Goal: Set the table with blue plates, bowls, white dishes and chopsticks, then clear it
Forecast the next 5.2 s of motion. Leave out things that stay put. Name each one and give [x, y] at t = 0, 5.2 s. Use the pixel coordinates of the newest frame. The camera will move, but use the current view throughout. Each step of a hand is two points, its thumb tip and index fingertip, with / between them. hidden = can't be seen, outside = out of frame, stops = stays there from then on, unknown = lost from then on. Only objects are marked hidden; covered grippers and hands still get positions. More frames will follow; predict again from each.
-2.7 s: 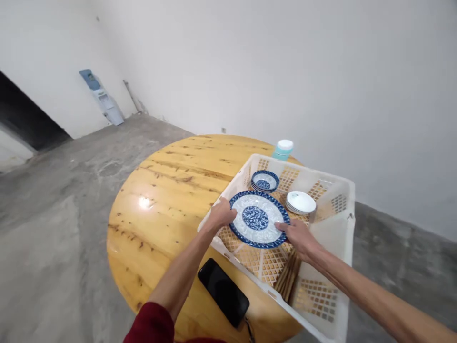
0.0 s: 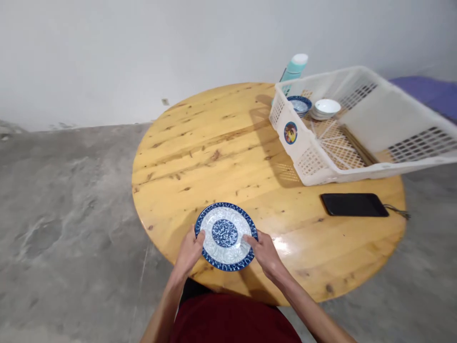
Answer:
blue and white patterned plate: [226, 235] [252, 217]
left hand: [206, 230]/[206, 227] [238, 205]/[239, 198]
right hand: [244, 236]/[241, 237] [269, 241]/[271, 234]

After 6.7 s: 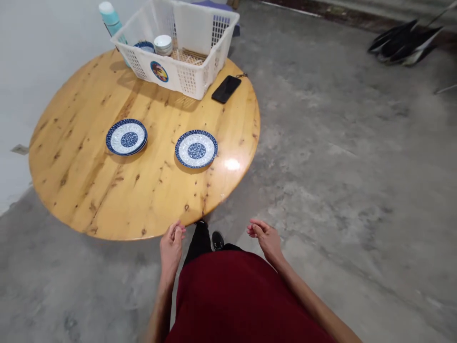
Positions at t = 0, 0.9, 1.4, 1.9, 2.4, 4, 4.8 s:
blue and white patterned plate: [127, 137] [127, 137] [127, 137] [127, 137] [127, 137] [128, 141] [110, 141]
left hand: [181, 226]/[182, 224] [142, 286]/[146, 273] [86, 290]/[97, 277] [97, 246]/[107, 240] [98, 220]/[106, 219] [109, 144]/[114, 142] [89, 143]/[94, 134]
right hand: [252, 225]/[250, 223] [217, 256]/[213, 252] [168, 267]/[167, 262] [190, 185]/[188, 188] [195, 165]/[196, 164] [140, 147]/[145, 144] [124, 154]/[128, 152]

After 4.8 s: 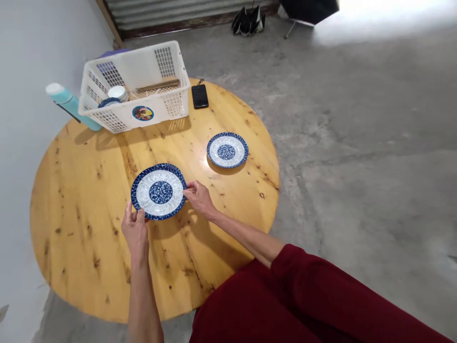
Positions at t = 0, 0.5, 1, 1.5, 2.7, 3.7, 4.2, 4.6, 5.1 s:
blue and white patterned plate: [160, 191] [198, 229] [197, 232] hidden [196, 230] [196, 230] [196, 230] [197, 229] [197, 226]
left hand: [143, 208]/[134, 200] [180, 239]/[170, 228] unknown
right hand: [184, 191]/[184, 188] [225, 233]/[225, 231] [221, 238]/[222, 236] [230, 243]/[230, 240] [272, 326]/[265, 316] [189, 332]/[188, 325] [194, 281]/[194, 286] [197, 251]/[198, 255] [198, 246]/[199, 251]

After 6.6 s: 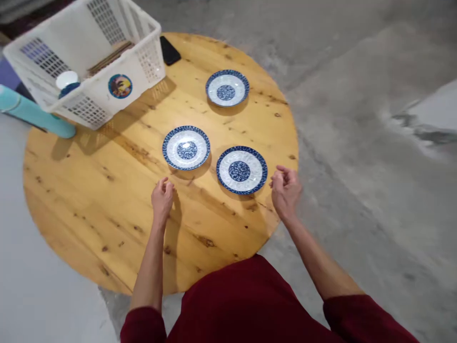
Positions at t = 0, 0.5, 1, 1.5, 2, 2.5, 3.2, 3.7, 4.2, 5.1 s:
blue and white patterned plate: [186, 149] [187, 149] [176, 161] [154, 213] [157, 216] [160, 215] [164, 216] [164, 216] [163, 218] [157, 226]
left hand: [172, 186]/[171, 182] [173, 160]/[169, 156] unknown
right hand: [273, 172]/[271, 169] [203, 147]/[206, 146] [198, 166]/[198, 164] [177, 221]/[173, 215] [178, 231]/[174, 222] [183, 230]/[184, 218] [203, 173]/[200, 175] [206, 171]/[201, 170] [204, 172]/[199, 170] [199, 168]/[197, 167]

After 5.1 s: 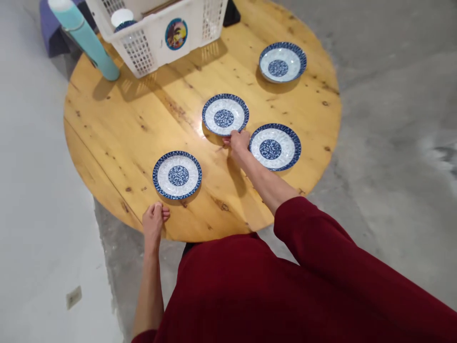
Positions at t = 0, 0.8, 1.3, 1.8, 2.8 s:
blue and white patterned plate: [225, 115] [176, 214] [138, 248] [100, 253] [101, 153]
right hand: [232, 133]/[231, 132] [198, 219]/[203, 219] [166, 247]/[166, 247] [127, 256]/[130, 255] [114, 166]/[117, 168]

